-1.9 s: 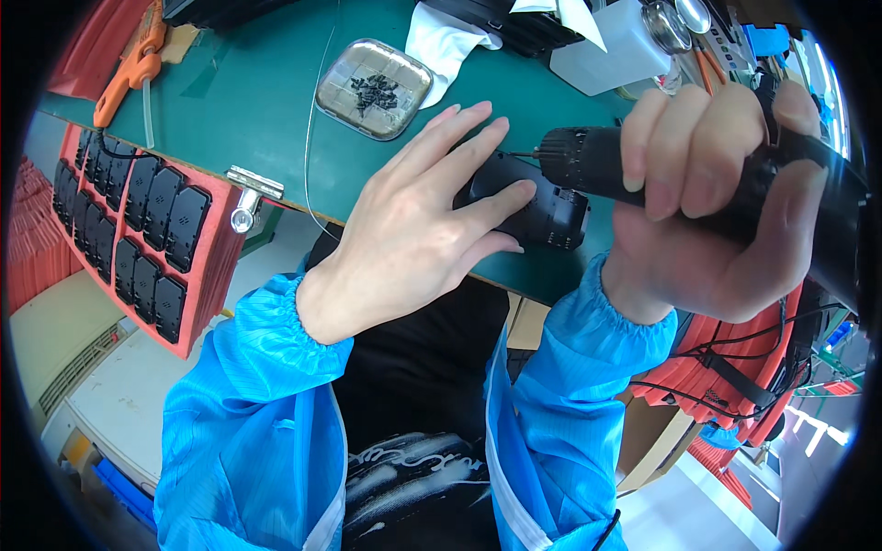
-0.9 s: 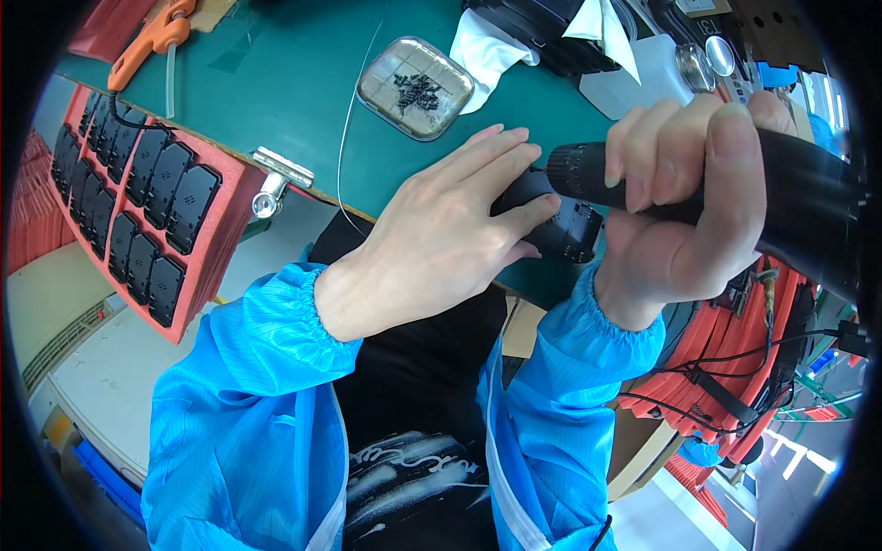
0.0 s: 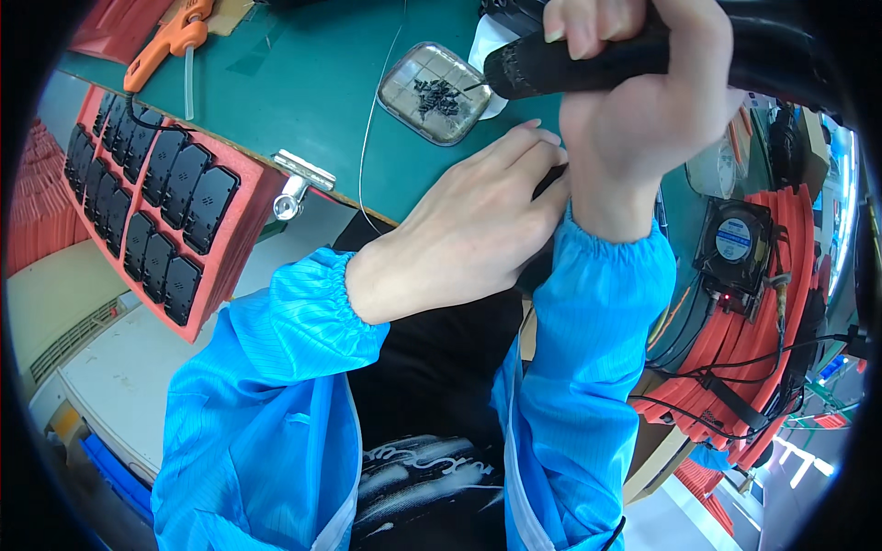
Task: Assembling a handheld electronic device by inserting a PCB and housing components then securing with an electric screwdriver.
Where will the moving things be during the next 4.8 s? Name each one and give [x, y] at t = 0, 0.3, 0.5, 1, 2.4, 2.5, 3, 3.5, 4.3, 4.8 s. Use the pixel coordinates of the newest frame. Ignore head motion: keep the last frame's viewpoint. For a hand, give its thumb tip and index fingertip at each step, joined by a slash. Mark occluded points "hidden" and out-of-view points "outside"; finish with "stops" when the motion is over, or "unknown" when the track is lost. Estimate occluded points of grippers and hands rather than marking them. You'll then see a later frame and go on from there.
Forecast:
black electric screwdriver: [648, 48] [661, 60] [669, 72] [731, 172] [717, 291] [715, 289] [698, 288] [701, 278] [631, 58] [743, 278]
black handheld electronic device: [551, 190] [550, 188] [552, 189] [560, 208] [567, 207] [567, 207] [566, 206] [570, 204] [550, 187] [554, 212]
left hand: [523, 226]/[572, 175] [521, 225]/[566, 176] [523, 229]/[571, 179] [541, 237]/[572, 193] [530, 228]/[583, 175] [530, 227]/[582, 176] [532, 229]/[583, 176] [540, 236]/[578, 180] [542, 232]/[574, 183] [553, 221]/[562, 190]

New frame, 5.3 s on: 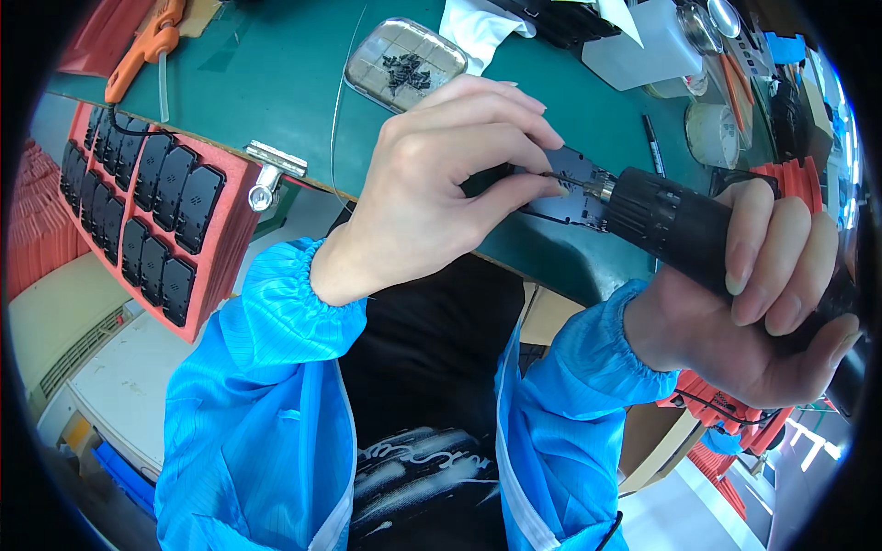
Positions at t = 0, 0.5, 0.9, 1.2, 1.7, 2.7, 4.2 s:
black electric screwdriver: [737, 251] [732, 253] [731, 250] [765, 216] [736, 188] [729, 179] [601, 4]
black handheld electronic device: [549, 180] [548, 181] [547, 181] [556, 181] [561, 181] [560, 183] [532, 156]
left hand: [528, 187]/[535, 172] [533, 191]/[533, 172] [528, 196]/[543, 163] [541, 218]/[570, 136] [535, 221]/[567, 144] [536, 219]/[567, 144] [521, 206]/[550, 162]
right hand: [832, 356]/[827, 321] [832, 358]/[855, 274] [830, 352]/[838, 262] [848, 294]/[845, 248] [824, 239]/[803, 193] [789, 154]/[765, 119] unknown

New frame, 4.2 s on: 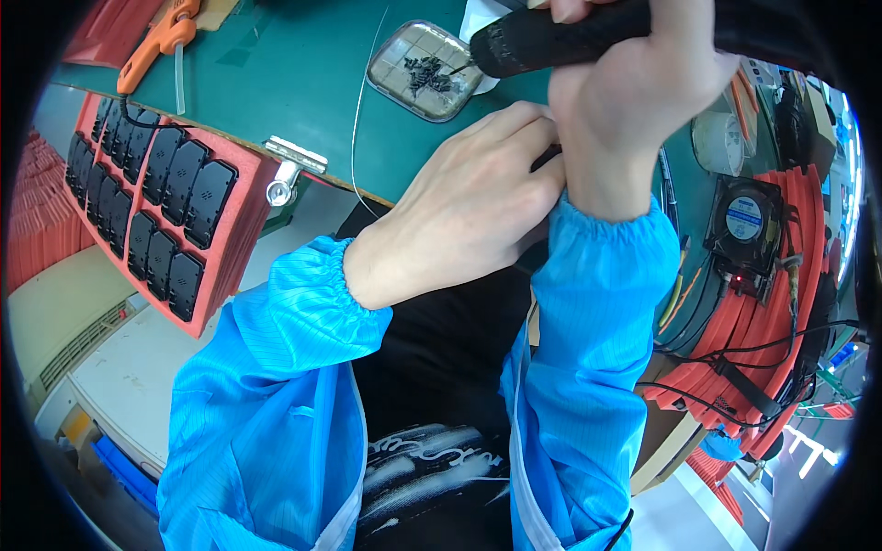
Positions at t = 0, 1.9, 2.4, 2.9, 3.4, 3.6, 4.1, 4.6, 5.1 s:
black electric screwdriver: [627, 25] [735, 261] [729, 262] [747, 280] [727, 299] [722, 297] [712, 275] [709, 269] [724, 269]
black handheld electronic device: [547, 161] [568, 185] stops
left hand: [535, 209]/[565, 167] [545, 195]/[550, 185] [539, 198]/[545, 188] [550, 215]/[590, 147] [545, 219]/[591, 154] [545, 220]/[595, 156] [540, 213]/[582, 148] stops

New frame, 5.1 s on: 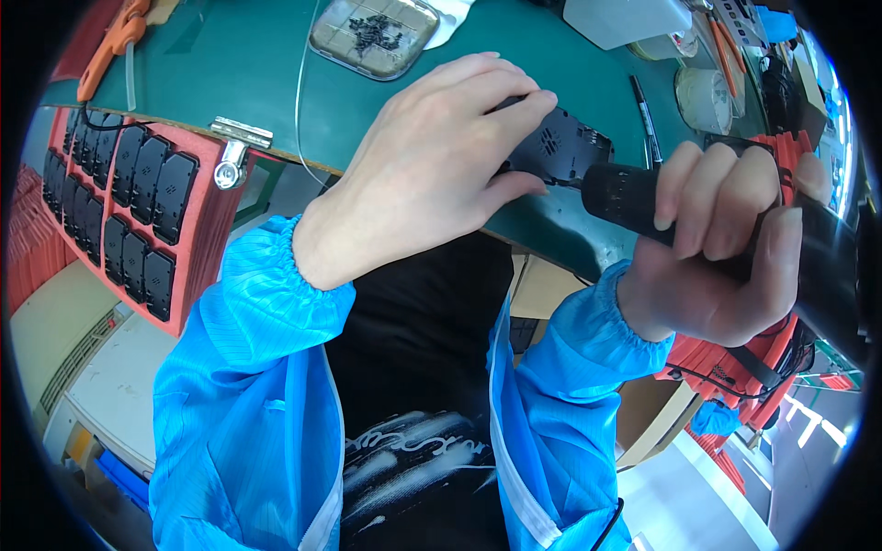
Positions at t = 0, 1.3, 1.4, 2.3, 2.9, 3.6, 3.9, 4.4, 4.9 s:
black electric screwdriver: [724, 223] outside outside [712, 68] [746, 232] [735, 223] [756, 218] [758, 192] [750, 181]
black handheld electronic device: [544, 142] [522, 121] [521, 119] [539, 147] [537, 141] [531, 139] [547, 144] stops
left hand: [515, 183]/[555, 104] [510, 169]/[538, 123] [506, 169]/[534, 126] [524, 171]/[541, 118] [508, 151]/[527, 132] [502, 149]/[521, 136] [516, 166]/[554, 92] [506, 180]/[545, 106] [508, 180]/[545, 106]

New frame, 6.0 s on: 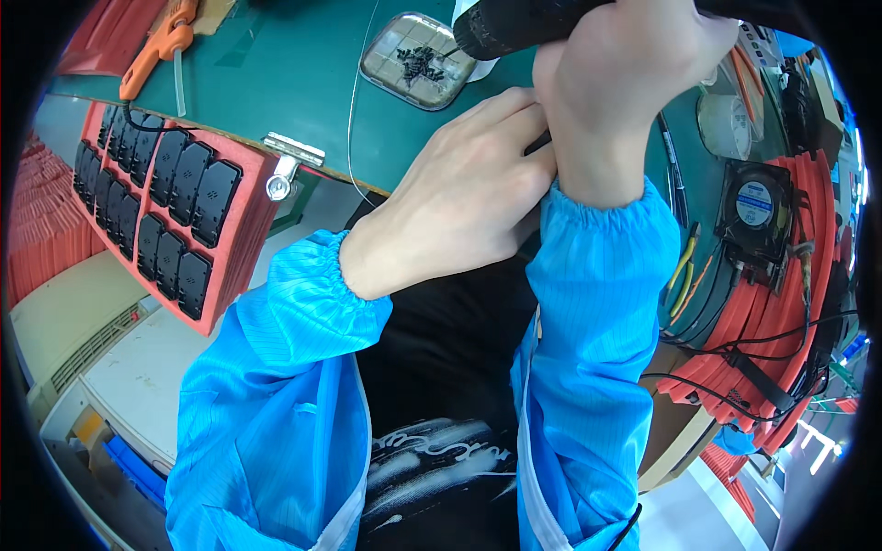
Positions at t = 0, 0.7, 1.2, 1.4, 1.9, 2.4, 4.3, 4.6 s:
black electric screwdriver: [586, 8] [752, 258] [740, 259] [746, 261] [740, 252] [742, 247] [741, 263] [740, 254]
black handheld electronic device: [537, 146] [566, 173] [566, 173] [566, 172] [566, 171] [570, 176] hidden hidden
left hand: [526, 197]/[558, 155] [548, 183]/[554, 159] [547, 183]/[555, 168] [547, 184]/[555, 170] [542, 184]/[554, 173] [547, 198]/[574, 155] unknown

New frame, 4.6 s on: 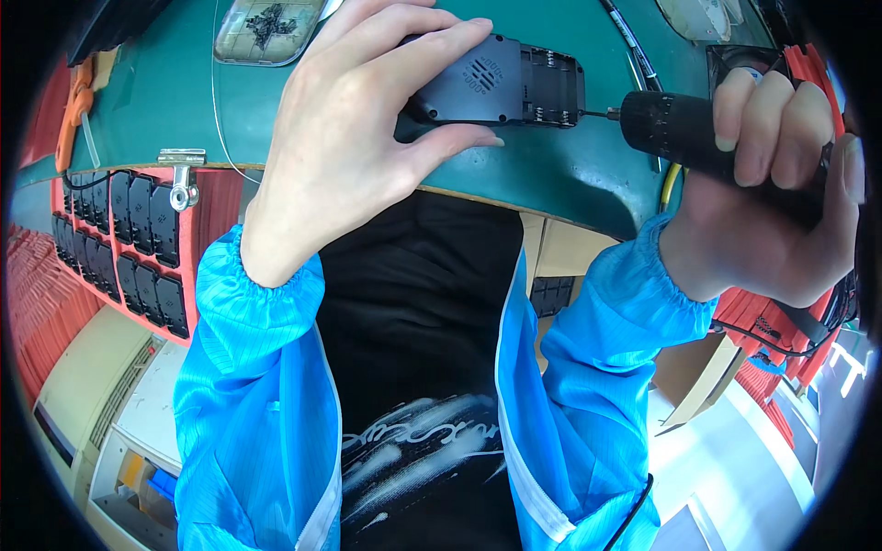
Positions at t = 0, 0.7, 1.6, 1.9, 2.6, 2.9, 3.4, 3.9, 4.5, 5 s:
black electric screwdriver: [744, 142] [752, 134] [755, 138] [746, 135] [753, 140] [787, 96] outside outside outside [748, 7]
black handheld electronic device: hidden [492, 84] [493, 85] [491, 84] [492, 83] [489, 85] [483, 70] [499, 144] [516, 116] [493, 83]
right hand: [831, 187]/[807, 155] [850, 183]/[806, 112] unknown

